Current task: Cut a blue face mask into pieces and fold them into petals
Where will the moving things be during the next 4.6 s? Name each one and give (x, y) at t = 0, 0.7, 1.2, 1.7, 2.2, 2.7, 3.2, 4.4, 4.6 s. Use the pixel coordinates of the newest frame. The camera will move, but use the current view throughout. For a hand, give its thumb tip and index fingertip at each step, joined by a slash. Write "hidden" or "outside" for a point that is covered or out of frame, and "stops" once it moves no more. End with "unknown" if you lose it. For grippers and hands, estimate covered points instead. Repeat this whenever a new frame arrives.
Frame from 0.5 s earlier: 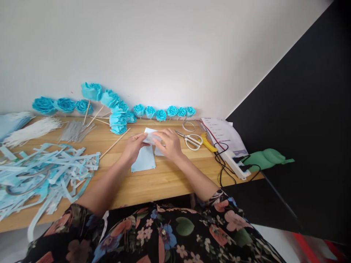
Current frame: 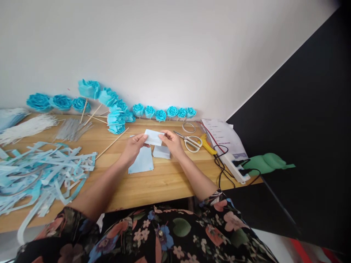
folded light blue mask piece: (154, 137) (152, 140) (166, 132) (161, 149) (163, 149) (162, 149) (161, 145) stops
left hand: (150, 135)/(153, 138) (152, 136)/(150, 139) (160, 146)/(159, 148) (165, 171)/(168, 167) (165, 162)/(166, 161) (166, 164)/(162, 165) (162, 148)/(158, 139) (159, 151)/(154, 147) (158, 148)/(150, 151)
right hand: (159, 135)/(158, 134) (157, 141)/(157, 139) (173, 130)/(171, 132) (164, 148)/(163, 149) (164, 148)/(163, 149) (162, 150)/(162, 148) (163, 146)/(165, 147) (161, 151)/(162, 149) (161, 150)/(162, 149)

